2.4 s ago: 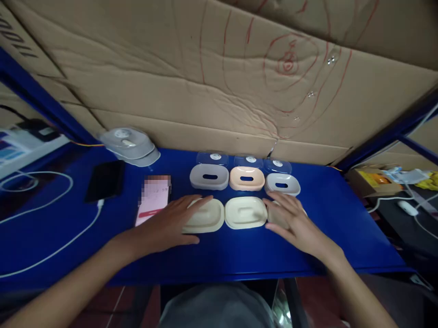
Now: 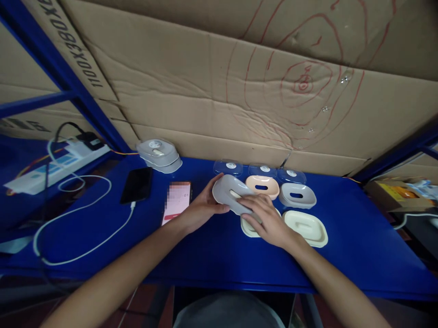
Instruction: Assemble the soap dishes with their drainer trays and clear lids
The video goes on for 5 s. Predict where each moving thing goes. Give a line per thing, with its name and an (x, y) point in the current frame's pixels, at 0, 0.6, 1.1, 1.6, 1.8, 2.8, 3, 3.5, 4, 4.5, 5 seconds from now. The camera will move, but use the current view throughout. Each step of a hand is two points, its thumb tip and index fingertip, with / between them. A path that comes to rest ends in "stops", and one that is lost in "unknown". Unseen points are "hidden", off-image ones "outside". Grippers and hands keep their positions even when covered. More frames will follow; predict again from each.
gray drainer tray: (233, 194) (233, 194) (232, 193) (218, 183) (216, 183) (233, 197) (234, 198) stops
clear lid with sticker: (229, 168) (229, 168) (229, 168) (229, 168) (227, 168) (237, 193) (238, 194) stops
left hand: (230, 209)/(225, 175) (230, 209)/(228, 178) (229, 209)/(226, 175) (220, 191)/(209, 169) (218, 193)/(204, 172) (228, 215)/(226, 180) (229, 216)/(228, 181) stops
right hand: (244, 216)/(236, 201) (242, 216)/(235, 201) (244, 214)/(234, 200) (238, 178)/(227, 169) (232, 175)/(224, 159) (244, 216)/(242, 183) (243, 217)/(240, 185) (243, 220)/(240, 187) stops

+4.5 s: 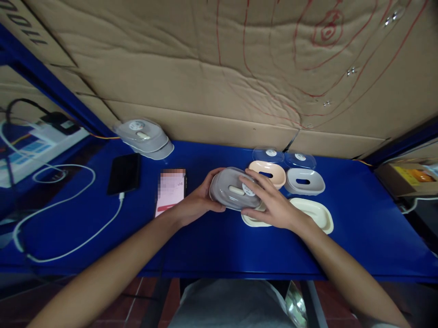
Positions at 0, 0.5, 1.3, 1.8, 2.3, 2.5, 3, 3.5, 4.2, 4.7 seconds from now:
cream soap dish base: (257, 218) (257, 218) (257, 218) (257, 218) (257, 218) (257, 218) (253, 196) hidden hidden hidden
gray drainer tray: (235, 190) (234, 191) (232, 191) (222, 177) (219, 169) stops
peach drainer tray: (268, 174) (268, 174) (268, 174) (268, 174) (268, 174) (268, 175) (264, 183) (247, 194) (249, 201) (256, 201)
clear lid with sticker: (237, 188) (236, 187) (234, 187) (224, 171) (219, 165) stops
clear lid with sticker: (268, 155) (268, 155) (268, 155) (268, 155) (268, 155) (268, 155) (268, 155) (268, 155) (268, 155) (263, 172)
left hand: (227, 211)/(227, 171) (228, 211)/(227, 171) (229, 205)/(226, 170) (221, 178)/(213, 163) (218, 181)/(202, 153) (240, 204)/(240, 177) (248, 204)/(238, 176) (242, 193)/(238, 176) (241, 193)/(239, 181) (240, 194)/(239, 182)
right hand: (242, 212)/(238, 177) (243, 213)/(238, 177) (240, 213)/(238, 176) (250, 206)/(252, 168) (269, 187)/(261, 177) (270, 184)/(262, 179) (275, 184)/(265, 179) (252, 211)/(246, 198) (266, 178)/(264, 161) (264, 184)/(261, 169)

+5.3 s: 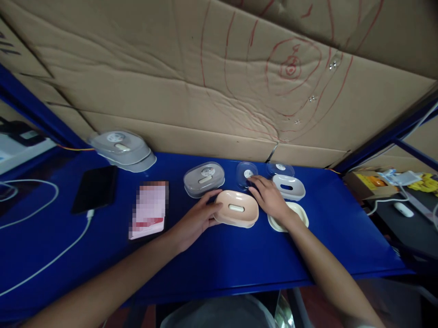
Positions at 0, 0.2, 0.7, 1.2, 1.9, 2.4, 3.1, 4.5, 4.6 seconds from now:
peach drainer tray: (236, 209) (236, 211) (236, 212) (236, 211) (236, 209) (235, 204) (232, 201) (239, 185) (239, 181)
clear lid with sticker: (247, 175) (252, 177) (257, 179) (255, 176) (243, 192) (237, 202) (235, 199) (241, 183) (241, 179)
left hand: (224, 203)/(224, 192) (224, 205)/(224, 193) (225, 206)/(225, 193) (225, 205)/(224, 193) (222, 202)/(223, 191) (219, 194)/(221, 191) (219, 194)/(224, 192) (222, 204)/(219, 191) (224, 205)/(222, 195)
right hand: (250, 189)/(247, 181) (250, 187)/(252, 183) (245, 190)/(256, 174) (257, 186)/(255, 178) (250, 198)/(246, 183) (245, 225)/(236, 202) (245, 234)/(236, 204) (248, 203)/(238, 183) (248, 194)/(238, 175)

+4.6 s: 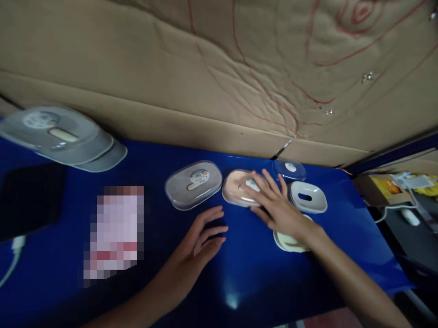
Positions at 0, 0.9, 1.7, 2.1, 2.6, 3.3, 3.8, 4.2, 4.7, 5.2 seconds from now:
cream soap dish base: (293, 234) (234, 240) (214, 246) hidden hidden hidden hidden hidden hidden hidden
peach drainer tray: (242, 189) (245, 179) stops
light gray drainer tray: (307, 198) (307, 198) (243, 244) (236, 246) (233, 237) (237, 238) (233, 238) (237, 237) (234, 240) (237, 247)
clear lid with sticker: (244, 186) (247, 176) stops
clear lid with sticker: (289, 169) (289, 169) (289, 169) (289, 169) (289, 169) (274, 178) (267, 184) (270, 182) (252, 255) (249, 251)
left hand: (222, 231)/(220, 208) (221, 234)/(229, 227) (218, 227)/(236, 225) (224, 229)/(236, 231) (211, 216)/(225, 224) (211, 213)/(237, 224) (214, 216)/(233, 219) (215, 216)/(233, 217) (210, 210)/(234, 222) (218, 220)/(235, 224)
right hand: (253, 205)/(242, 182) (287, 225)/(295, 187) (246, 266)/(229, 242) (239, 269)/(224, 241) (284, 184)/(291, 165) (280, 193)/(283, 175) (257, 203)/(275, 173) (257, 197)/(272, 172) (271, 246)/(255, 241) (263, 240)/(244, 228)

